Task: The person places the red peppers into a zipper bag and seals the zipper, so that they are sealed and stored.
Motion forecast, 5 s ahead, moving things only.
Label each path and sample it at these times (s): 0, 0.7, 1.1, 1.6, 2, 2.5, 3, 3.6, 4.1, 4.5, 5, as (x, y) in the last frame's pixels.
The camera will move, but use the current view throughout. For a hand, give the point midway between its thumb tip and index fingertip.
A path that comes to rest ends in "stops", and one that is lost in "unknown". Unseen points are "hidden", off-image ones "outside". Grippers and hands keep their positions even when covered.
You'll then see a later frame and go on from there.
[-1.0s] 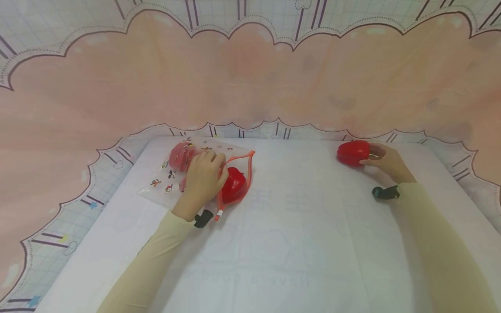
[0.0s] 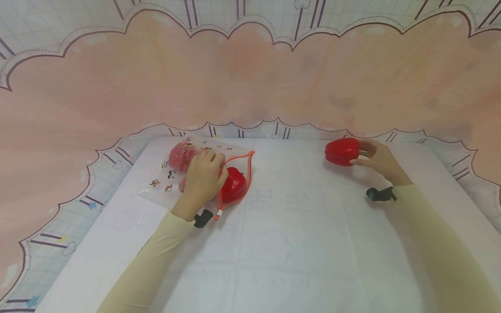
red bell pepper: (342, 151) (327, 153) (314, 156) (299, 160) (290, 163) (273, 171) (264, 174) (257, 174) (250, 175) (245, 180) (241, 179)
red bell pepper: (233, 185) (233, 185) (233, 185) (233, 185) (233, 185) (233, 185) (233, 185) (229, 187) (224, 190) (221, 192) hidden
right hand: (346, 149) (331, 152) (318, 155) (304, 158) (294, 161) (277, 169) (268, 172) (259, 174) (253, 174) (249, 177) (245, 177)

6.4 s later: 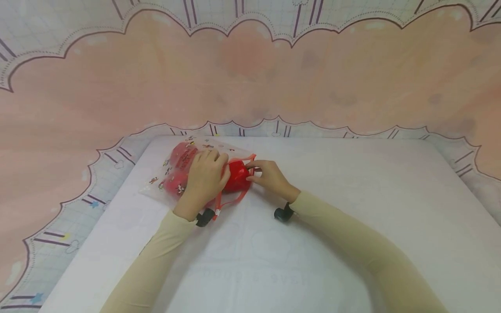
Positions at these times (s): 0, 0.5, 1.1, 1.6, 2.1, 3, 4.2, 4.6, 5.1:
red bell pepper: (236, 176) (233, 174) (231, 172) (233, 172) (233, 172) (233, 172) (231, 171) (228, 170) (223, 161)
left hand: (221, 165) (221, 165) (219, 163) (220, 165) (224, 177) (224, 182) (231, 185) (231, 188) (229, 182)
right hand: (240, 173) (238, 173) (239, 173) (249, 160) (249, 159) (246, 161) (245, 161) (244, 161) (241, 147)

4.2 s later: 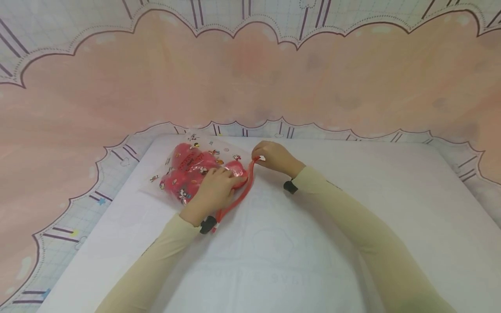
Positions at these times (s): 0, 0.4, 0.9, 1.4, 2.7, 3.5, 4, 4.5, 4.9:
red bell pepper: (235, 172) (232, 170) (227, 162) (228, 158) (245, 158) (249, 165) stops
red bell pepper: (206, 164) (207, 165) (203, 162) (205, 161) (224, 163) stops
clear cartoon-print zipper bag: (200, 174) (199, 173) (200, 170) (205, 167) (221, 164) stops
left hand: (235, 185) (234, 189) (232, 183) (229, 188) (233, 203) (228, 192) (226, 189) stops
right hand: (249, 161) (247, 162) (245, 148) (248, 141) (266, 143) (262, 152) (241, 180) (230, 190) (230, 190)

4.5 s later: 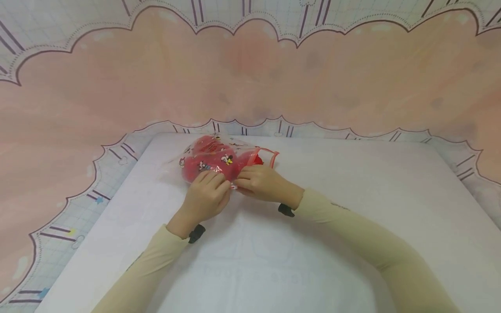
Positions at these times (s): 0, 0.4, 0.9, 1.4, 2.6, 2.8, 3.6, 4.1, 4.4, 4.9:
red bell pepper: (225, 162) (225, 163) (225, 163) (226, 163) (225, 166) (227, 167) (230, 171) (233, 174) (232, 177) (232, 179)
clear cartoon-print zipper bag: (218, 161) (219, 161) (220, 161) (221, 162) (221, 164) (222, 164) (225, 166) (227, 168) stops
left hand: (224, 187) (225, 188) (227, 191) (230, 192) (230, 195) (229, 197) (232, 199) (231, 200) stops
right hand: (230, 189) (230, 189) (231, 190) (233, 192) (238, 186) (243, 183) (262, 170) (271, 162) (276, 158) (280, 154)

